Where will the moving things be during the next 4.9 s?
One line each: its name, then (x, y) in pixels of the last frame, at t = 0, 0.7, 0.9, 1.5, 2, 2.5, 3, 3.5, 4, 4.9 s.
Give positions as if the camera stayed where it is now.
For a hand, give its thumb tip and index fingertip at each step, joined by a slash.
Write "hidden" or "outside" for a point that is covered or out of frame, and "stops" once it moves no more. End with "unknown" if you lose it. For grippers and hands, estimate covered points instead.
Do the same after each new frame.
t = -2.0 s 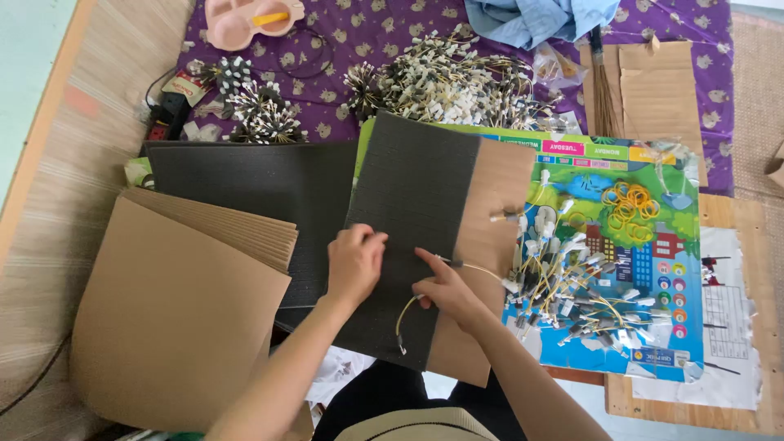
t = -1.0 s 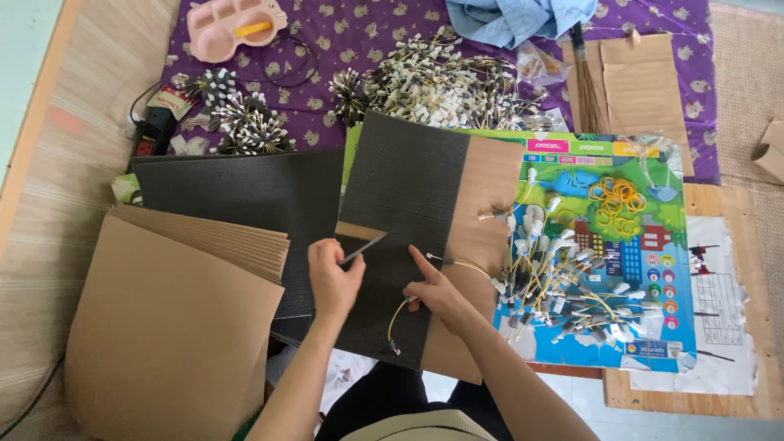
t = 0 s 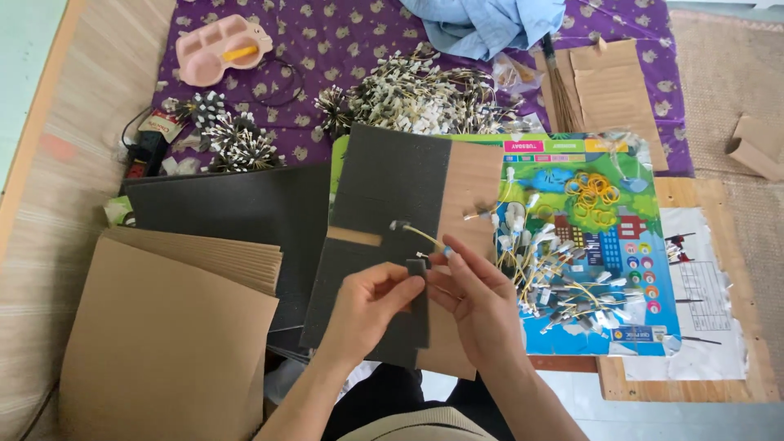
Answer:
yellow wire with white connectors: (426, 236) (428, 260) (424, 254) (434, 283) (407, 325) (447, 304) (427, 288) (414, 315) (407, 288) (420, 335)
black foam strip: (418, 300) (418, 311) (413, 323) (452, 299) (429, 293) (462, 296) (454, 304) (437, 308) (446, 307) (457, 311)
left hand: (421, 282)/(424, 289) (439, 278)/(436, 297) (442, 276)/(421, 303) (396, 292)/(411, 279) (428, 263)/(439, 233) (459, 331)/(459, 328) (442, 315)/(456, 273) (438, 281)/(446, 280) (453, 291)/(453, 283) (439, 338)/(449, 301)
right hand: (454, 259)/(443, 238) (453, 289)/(456, 282) (442, 309)/(444, 290) (463, 303)/(470, 295) (447, 338)/(450, 335) (483, 288)/(490, 297) (471, 314)/(477, 308) (455, 339)/(455, 336) (461, 322)/(462, 313) (469, 296)/(471, 319)

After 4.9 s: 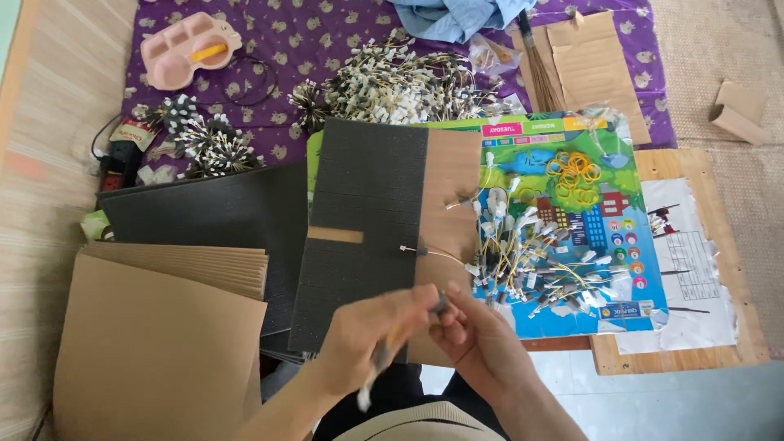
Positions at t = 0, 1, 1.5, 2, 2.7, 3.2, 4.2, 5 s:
yellow wire with white connectors: (402, 331) (490, 278) hidden hidden (481, 319) (481, 328) (509, 353) (516, 343)
yellow wire with white connectors: (442, 254) (460, 276) (377, 317) (377, 316) (410, 273) (422, 290) (422, 379) (437, 290)
black foam strip: (439, 303) (495, 287) hidden hidden (456, 339) (455, 348) (488, 388) (482, 366)
black foam strip: hidden hidden (391, 243) (442, 252) (429, 289) (428, 298) (434, 323) (472, 300)
left hand: (419, 333)/(426, 295) (447, 276)/(438, 280) (389, 258)/(367, 243) (429, 265)/(425, 251) (430, 296)/(428, 244) (435, 302)/(428, 269) (410, 286)/(424, 264) (460, 326)/(470, 305)
right hand: (451, 287)/(454, 309) (471, 279)/(478, 284) (396, 316)/(395, 307) (393, 301)/(395, 299) (450, 295)/(457, 295) (446, 307)/(455, 305) (464, 364)/(466, 347) (497, 316)/(501, 318)

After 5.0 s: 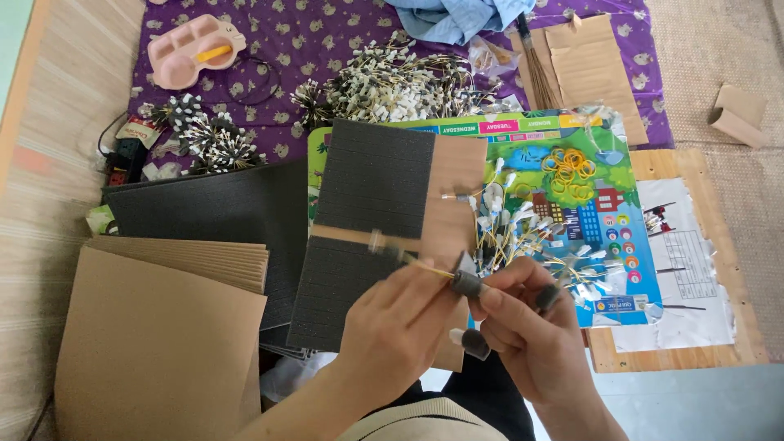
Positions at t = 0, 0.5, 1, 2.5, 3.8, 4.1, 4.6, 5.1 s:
yellow wire with white connectors: (508, 321) (515, 328) (508, 327) (551, 290) (418, 282) (420, 283) (432, 283) (452, 317)
yellow wire with white connectors: (431, 268) (407, 257) (421, 302) (558, 291) (424, 277) (425, 279) (440, 282) (459, 314)
yellow wire with white connectors: (479, 192) (479, 192) (479, 192) (481, 179) (384, 237) (386, 237) (398, 223) (412, 242)
black foam strip: (475, 344) (477, 346) (479, 347) (533, 315) (417, 307) (417, 308) (427, 312) (447, 349)
black foam strip: (466, 281) (455, 284) (462, 292) (528, 308) hidden hidden (416, 309) (434, 340)
black foam strip: hidden hidden hidden hidden (339, 252) (345, 262) (379, 273) (402, 292)
left hand: (454, 304)/(464, 284) (424, 274)/(437, 229) (459, 321)/(445, 248) (463, 186)/(457, 200) (334, 273)/(315, 264) (343, 276)/(319, 278) (367, 303)/(354, 295) (404, 303)/(410, 292)
right hand: (490, 296)/(494, 297) (465, 320)/(478, 308) (485, 293)/(481, 307) (551, 242)/(526, 237) (404, 248)/(396, 262) (405, 248)/(397, 262) (413, 237)/(414, 260) (433, 264)/(414, 274)

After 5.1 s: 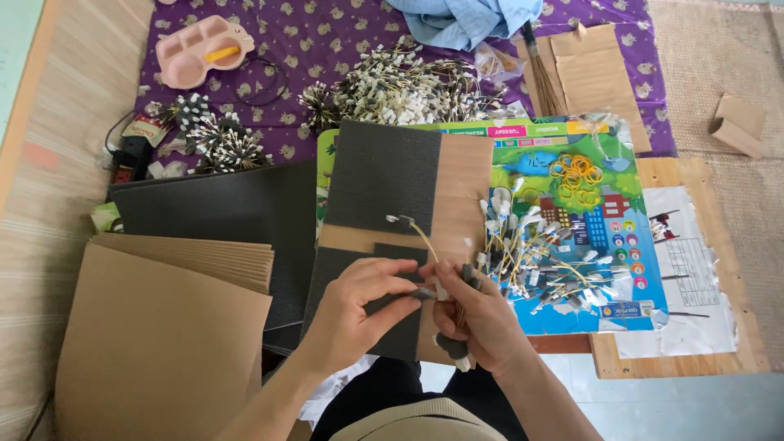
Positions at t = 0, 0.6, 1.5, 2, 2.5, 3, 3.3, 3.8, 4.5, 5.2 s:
yellow wire with white connectors: (462, 317) (484, 321) hidden hidden hidden hidden hidden hidden hidden hidden
yellow wire with white connectors: (468, 315) (490, 318) hidden hidden hidden hidden hidden hidden hidden hidden
yellow wire with white connectors: (426, 241) (415, 259) (404, 261) (410, 307) (402, 311) (425, 271) (415, 271) (427, 270) (415, 305) (431, 312)
black foam strip: (456, 349) (474, 355) hidden hidden hidden hidden hidden hidden hidden hidden
black foam strip: (443, 341) (461, 338) hidden hidden hidden hidden hidden hidden hidden hidden
black foam strip: (414, 292) (419, 301) (432, 309) (439, 313) (436, 276) (466, 297) (464, 282) (462, 294) (447, 303) (465, 305)
left hand: (416, 302)/(421, 291) (430, 293)/(434, 304) (449, 288)/(455, 257) (429, 257)/(431, 264) (432, 258)/(443, 222) (451, 313)/(467, 317) (444, 303)/(457, 303) (409, 324)/(429, 298) (455, 288)/(464, 282) (466, 333)/(481, 284)
right hand: (443, 264)/(424, 275) (458, 289)/(460, 284) (456, 313)/(469, 303) (456, 320)/(459, 311) (460, 317)/(457, 319) (493, 278)/(499, 286) (496, 281)/(496, 295) (482, 313)/(489, 305) (466, 337)/(467, 326) (492, 301)/(488, 307)

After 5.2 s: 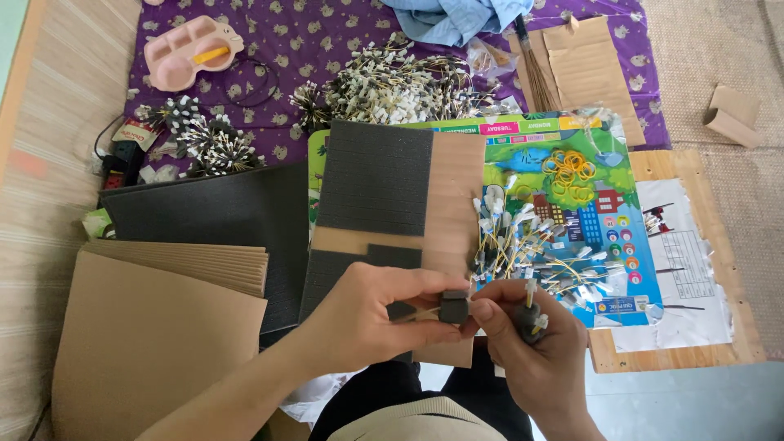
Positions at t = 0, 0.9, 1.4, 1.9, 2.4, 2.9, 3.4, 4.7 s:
yellow wire with white connectors: (419, 315) (456, 305) (600, 332) hidden hidden hidden hidden hidden
yellow wire with white connectors: hidden hidden hidden (483, 210) (442, 272) (366, 316) (363, 319) (411, 257)
black foam strip: (453, 306) (536, 335) (567, 346) hidden hidden hidden hidden hidden
black foam strip: (394, 255) (394, 255) (394, 255) (394, 255) (394, 255) (391, 256) (393, 243) (415, 287)
left hand: (453, 335)/(468, 285) (446, 298)/(464, 304) (531, 274)/(499, 221) (482, 228)/(489, 225) (393, 259)/(393, 247) (381, 255)/(371, 253) (393, 238)/(389, 236) (420, 302)/(417, 263)
right hand: (481, 302)/(477, 307) (478, 278)/(464, 294) (603, 286)/(589, 297) (584, 267)/(565, 264) (473, 260)/(464, 262) (386, 303)/(383, 288) (381, 303)/(381, 304) (439, 273)/(438, 268)

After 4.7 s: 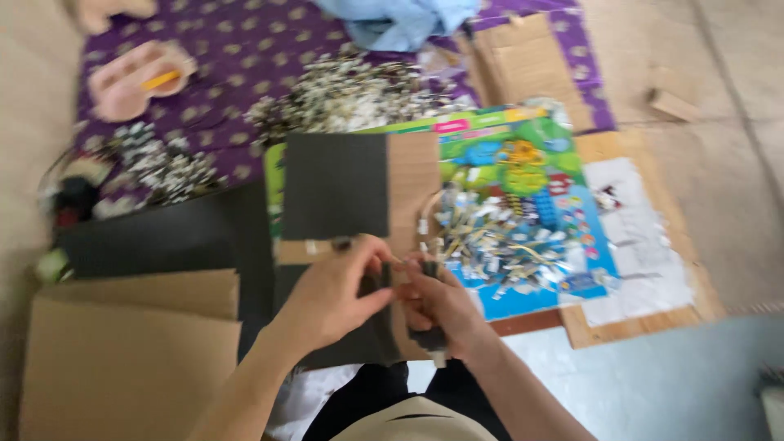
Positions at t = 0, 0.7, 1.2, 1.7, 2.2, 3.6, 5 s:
yellow wire with white connectors: (382, 256) (411, 240) (407, 253) (405, 252) (396, 261) (402, 270) (394, 285)
black foam strip: (382, 282) (397, 285) (421, 296) (426, 290) (429, 282) (444, 286) (411, 305)
left hand: (392, 298)/(385, 260) (393, 284)/(398, 278) (433, 291)/(435, 301) (436, 282)/(440, 295) (431, 298)/(443, 280) (433, 305)/(432, 307) (437, 320)/(427, 300)
right hand: (410, 268)/(409, 264) (450, 255)/(441, 248) (454, 287)/(455, 285) (452, 288)/(453, 286) (446, 291)/(454, 289) (467, 294)/(470, 302) (446, 292)/(439, 309)

